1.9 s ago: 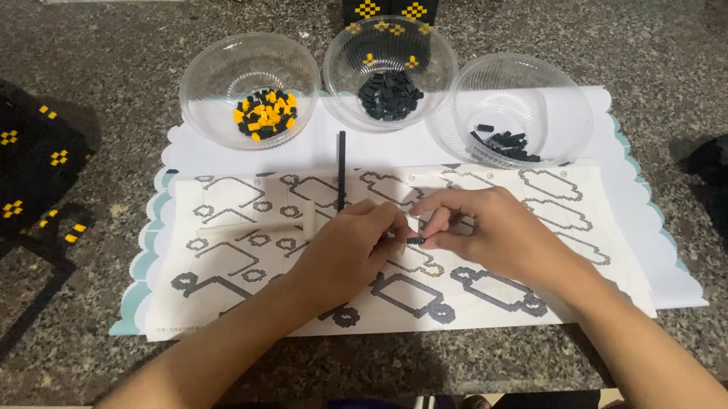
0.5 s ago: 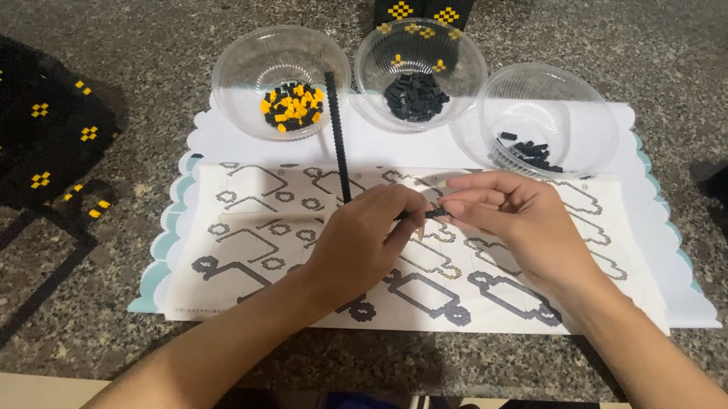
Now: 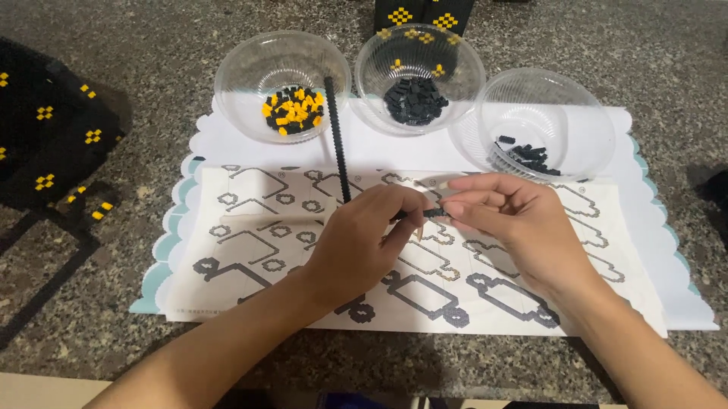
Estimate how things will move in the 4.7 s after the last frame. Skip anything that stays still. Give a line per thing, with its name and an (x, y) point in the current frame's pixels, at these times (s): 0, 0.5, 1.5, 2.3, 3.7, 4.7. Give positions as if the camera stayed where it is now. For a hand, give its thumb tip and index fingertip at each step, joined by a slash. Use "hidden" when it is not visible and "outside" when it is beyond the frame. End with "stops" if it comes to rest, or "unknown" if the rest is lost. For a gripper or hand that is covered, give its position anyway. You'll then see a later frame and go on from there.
black L-shaped brick frame: (344, 177) (345, 177) (345, 175) (341, 173) (364, 216) (356, 193)
small white mallet: (298, 217) (298, 217) (298, 217) (298, 217) (314, 228) (430, 235)
left hand: (417, 216)/(416, 223) (418, 217)/(417, 222) (416, 214)/(413, 226) (416, 215)/(409, 223) (311, 243)/(307, 229) (410, 238)/(424, 229)
right hand: (454, 210)/(447, 186) (453, 210)/(446, 185) (455, 212)/(446, 180) (445, 231)/(445, 171) (454, 246)/(436, 221) (446, 248)/(429, 219)

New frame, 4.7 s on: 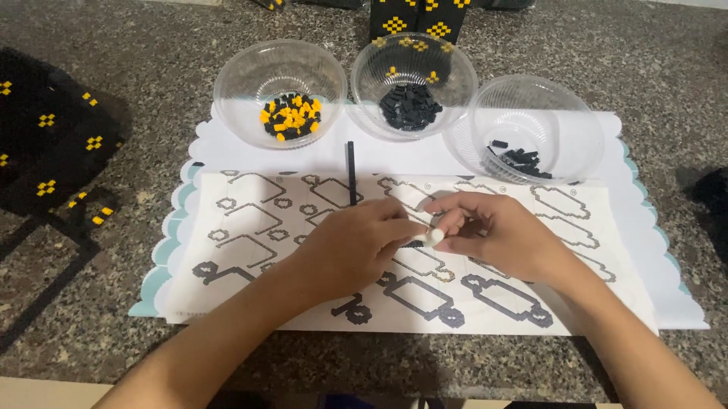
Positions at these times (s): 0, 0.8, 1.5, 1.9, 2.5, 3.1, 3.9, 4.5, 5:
black L-shaped brick frame: (353, 197) (354, 228) (351, 227) (347, 223) (359, 213) (363, 214) (356, 212) (356, 192) (353, 201)
small white mallet: (425, 237) (365, 220) (363, 220) (344, 164) (311, 120) (309, 120) (344, 152) (427, 224) (437, 231)
left hand: (405, 241)/(419, 232) (366, 213)/(373, 210) (362, 204)/(364, 203) (339, 159)/(336, 167) (302, 115)/(314, 115) (295, 113)/(308, 111) (343, 139)/(347, 141) (409, 224)/(412, 226) (418, 233)/(417, 234)
right hand: (441, 250)/(424, 222) (438, 251)/(424, 232) (437, 254)/(425, 231) (428, 249)/(406, 229) (440, 249)/(418, 235) (439, 249)/(419, 235) (433, 248)/(418, 231) (457, 240)/(431, 208) (448, 240)/(426, 216)

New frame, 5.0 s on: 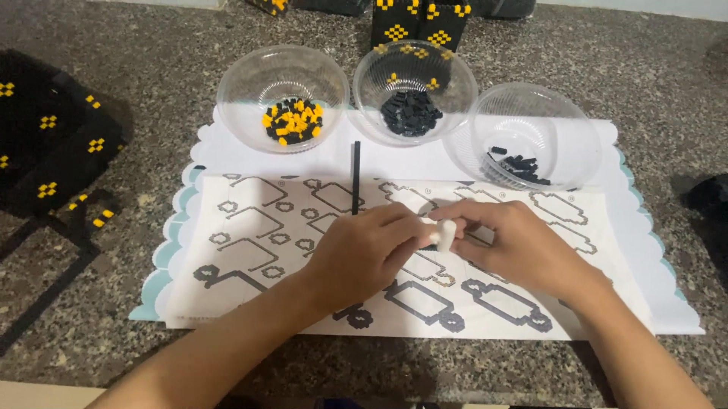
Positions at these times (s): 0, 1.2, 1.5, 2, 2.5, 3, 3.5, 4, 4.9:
black L-shaped brick frame: (355, 206) (362, 208) (373, 189) (319, 128) (317, 128) (334, 142) (337, 144) (342, 147) (346, 149)
small white mallet: (439, 236) hidden hidden (319, 220) stops
small black brick: hidden hidden hidden (516, 163) (538, 161) (542, 146) (542, 142) (527, 158) (545, 146)
left hand: (420, 238)/(419, 239) (380, 212)/(361, 175) (368, 195)/(357, 153) (322, 129)/(336, 107) (319, 127)/(331, 106) (337, 141)/(343, 120) (339, 143)/(350, 122) (344, 147)/(352, 126) (349, 151)/(355, 130)
right hand: (449, 244)/(427, 221) (513, 177)/(516, 154) (513, 187)/(511, 161) (520, 169)/(517, 157) (541, 150)/(534, 144) (559, 142)/(545, 132) (543, 151)/(542, 128) (533, 152)/(527, 139) (557, 137)/(537, 138)

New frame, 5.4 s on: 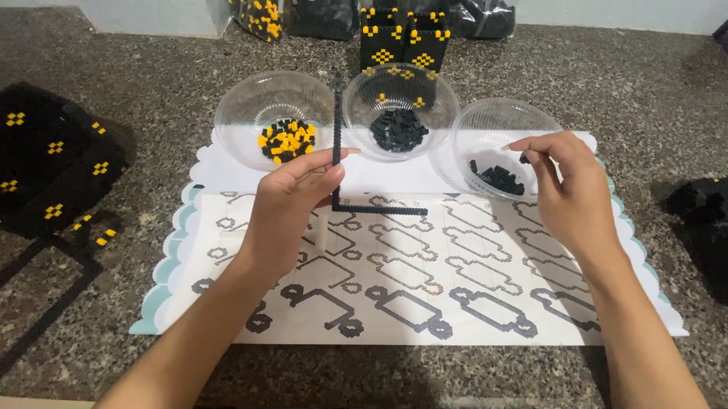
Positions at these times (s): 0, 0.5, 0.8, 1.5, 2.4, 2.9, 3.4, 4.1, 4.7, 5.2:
black L-shaped brick frame: (337, 169) (339, 170) (344, 174) (339, 164) (332, 179) (316, 174) (322, 169) stops
small black brick: (524, 158) (519, 161) (503, 171) (457, 201) (430, 222) (423, 226) (427, 219) (421, 219) stops
left hand: (338, 170)/(346, 150) (339, 172)/(348, 153) (347, 177)/(353, 157) (341, 171)/(344, 152) (397, 231)/(400, 191) (402, 224)/(407, 211) (403, 229)/(406, 211) stops
right hand: (534, 153)/(514, 148) (532, 152)/(512, 145) (527, 151)/(516, 145) (462, 192)/(445, 197) (431, 227)/(418, 207) (420, 231)/(413, 211) (440, 223)/(427, 209) (425, 237)/(420, 206) stops

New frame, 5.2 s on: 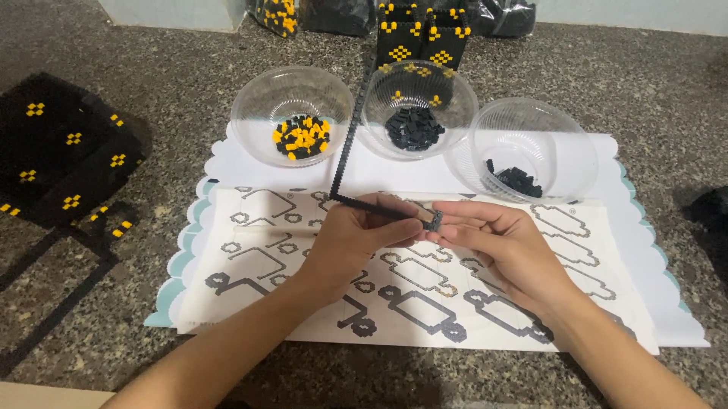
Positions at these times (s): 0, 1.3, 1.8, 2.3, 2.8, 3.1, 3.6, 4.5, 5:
black L-shaped brick frame: (342, 161) (340, 165) (340, 165) (342, 167) (344, 173) (345, 175) (345, 182) (408, 169) (474, 250)
left hand: (418, 227)/(419, 214) (419, 226)/(417, 215) (418, 227)/(418, 213) (420, 229)/(420, 216) (421, 233)/(421, 218) (422, 235)/(421, 220) (425, 238)/(423, 221) (399, 207)/(409, 171) (444, 234)/(456, 190)
right hand: (444, 234)/(433, 207) (448, 229)/(432, 205) (444, 227)/(432, 205) (437, 234)/(429, 208) (437, 236)/(432, 214) (438, 236)/(433, 214) (437, 236)/(433, 214) (477, 223)/(446, 206) (457, 249)/(452, 206)

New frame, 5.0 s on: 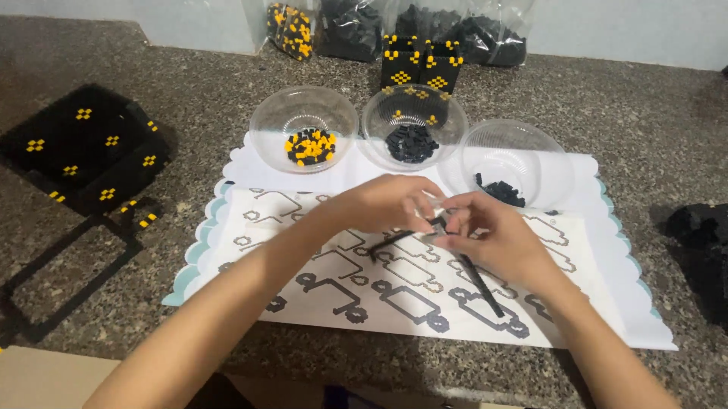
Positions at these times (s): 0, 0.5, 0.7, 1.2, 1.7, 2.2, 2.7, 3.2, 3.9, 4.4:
black L-shaped brick frame: (457, 249) (402, 240) (443, 251) (448, 252) (449, 251) (449, 250) (449, 250) (449, 251) (447, 250) (412, 250)
small white mallet: (273, 228) (319, 234) (351, 237) (403, 221) (406, 231) (409, 222) (406, 230) (403, 221) (402, 235) hidden
left hand: (431, 233)/(444, 196) (320, 247)/(327, 228) (336, 245)/(352, 228) (399, 230)/(403, 218) (398, 235)/(402, 225) (399, 229)/(404, 218) (392, 239)/(396, 229) (389, 230)/(393, 218) (392, 239)/(392, 231) (367, 217)/(383, 203)
right hand: (442, 247)/(439, 210) (411, 255)/(393, 238) (416, 251)/(406, 244) (415, 256)/(403, 226) (417, 254)/(406, 221) (418, 256)/(404, 224) (416, 253)/(405, 219) (416, 253)/(406, 222) (417, 253)/(405, 221) (415, 249)/(402, 244)

